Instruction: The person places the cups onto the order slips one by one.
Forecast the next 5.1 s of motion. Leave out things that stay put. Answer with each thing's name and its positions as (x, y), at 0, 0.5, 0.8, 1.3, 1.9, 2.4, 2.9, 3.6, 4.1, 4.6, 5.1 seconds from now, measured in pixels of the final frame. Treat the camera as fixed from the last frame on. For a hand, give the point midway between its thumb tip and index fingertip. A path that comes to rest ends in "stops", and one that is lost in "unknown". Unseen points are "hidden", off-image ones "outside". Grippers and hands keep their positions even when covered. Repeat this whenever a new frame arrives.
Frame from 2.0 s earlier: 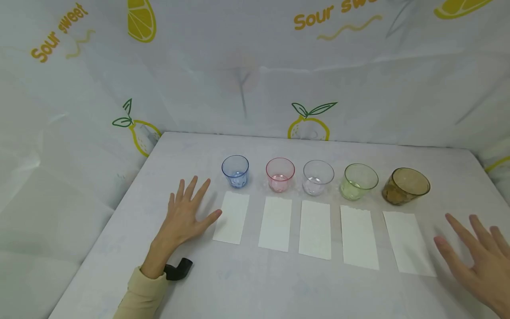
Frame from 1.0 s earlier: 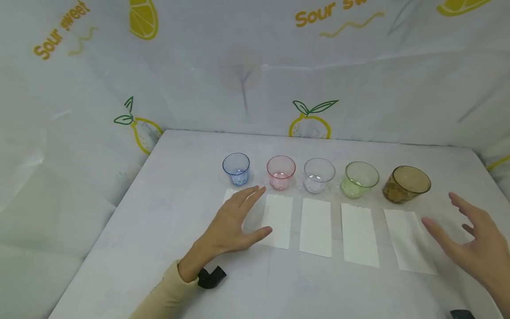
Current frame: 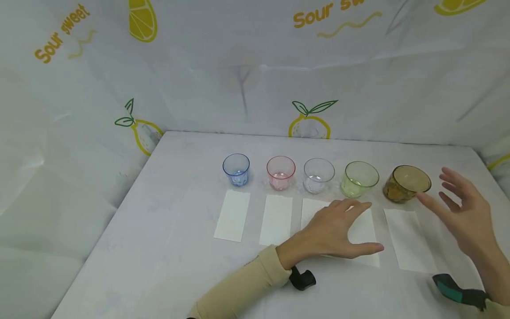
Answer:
amber glass cup: (406, 184) (406, 184) (406, 184) (406, 184) (407, 184) (406, 184) (411, 185) (420, 192) (426, 207) (430, 218) (427, 225)
left hand: (383, 226) (406, 236) (406, 239) (400, 246) stops
right hand: (441, 183) (436, 177) (431, 176) (425, 177) (419, 178) (418, 179) (424, 181) (436, 188) (440, 204) (441, 216) (439, 225)

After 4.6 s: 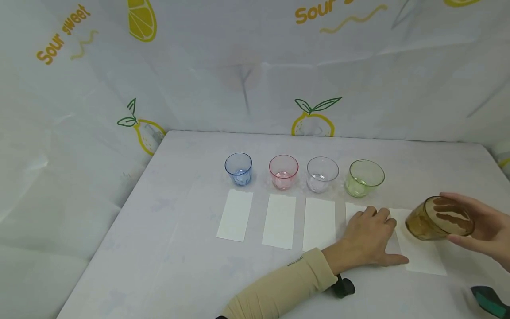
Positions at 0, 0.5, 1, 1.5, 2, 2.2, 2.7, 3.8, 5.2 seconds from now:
amber glass cup: (438, 218) (435, 225) (433, 228) stops
left hand: (405, 246) (406, 247) (405, 247) (405, 247) (405, 248) (408, 247) (418, 247) (376, 233) (364, 232)
right hand: (449, 216) (448, 225) (443, 225) (442, 226) (444, 226) (444, 225) (453, 217) (431, 182) (378, 171)

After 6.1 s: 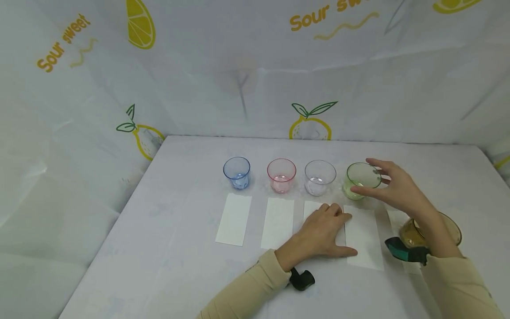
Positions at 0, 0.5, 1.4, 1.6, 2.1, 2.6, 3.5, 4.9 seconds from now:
green glass cup: (362, 181) (362, 181) (368, 181) (369, 183) (375, 190) (377, 198) (376, 214) (373, 223)
right hand: (367, 175) (365, 175) (373, 175) (375, 177) (382, 187) (385, 196) (381, 213) (377, 220)

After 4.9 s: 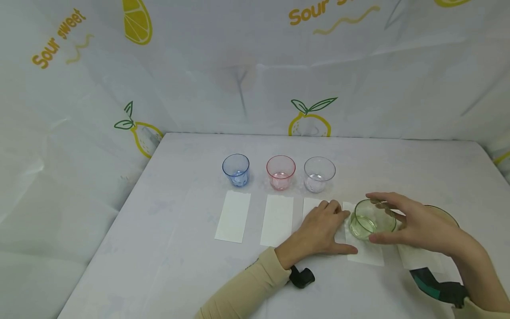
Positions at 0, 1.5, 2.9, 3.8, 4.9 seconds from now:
left hand: (360, 234) (360, 235) (341, 223) (318, 225) (313, 226)
right hand: (376, 218) (368, 210) (363, 181) (336, 169) (326, 166)

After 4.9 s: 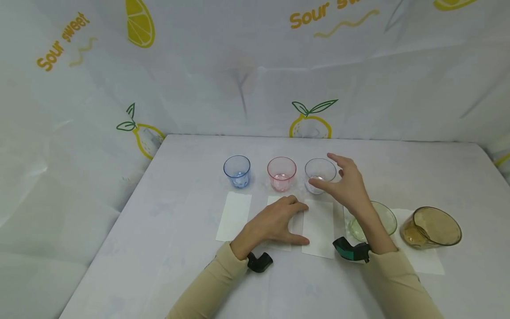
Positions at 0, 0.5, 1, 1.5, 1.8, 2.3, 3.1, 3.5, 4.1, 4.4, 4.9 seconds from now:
clear glass cup: (320, 175) (320, 176) (320, 176) (323, 174) (323, 174) (323, 179) (325, 193) (326, 200) (328, 207) (326, 209) (325, 213)
right hand: (327, 168) (325, 169) (326, 170) (328, 168) (329, 168) (329, 175) (332, 192) (332, 199) (333, 208) (331, 210) (327, 213)

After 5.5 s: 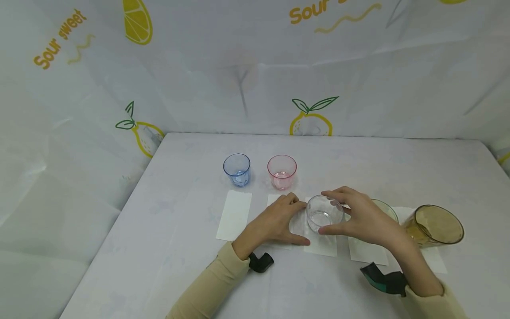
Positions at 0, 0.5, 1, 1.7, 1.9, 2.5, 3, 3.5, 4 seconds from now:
left hand: (315, 226) (315, 226) (315, 226) (313, 224) (308, 221) (292, 214) (278, 216) (274, 217) (275, 219)
right hand: (326, 215) (325, 213) (323, 213) (322, 203) (324, 197) (327, 185) (322, 176) (303, 159) (284, 157)

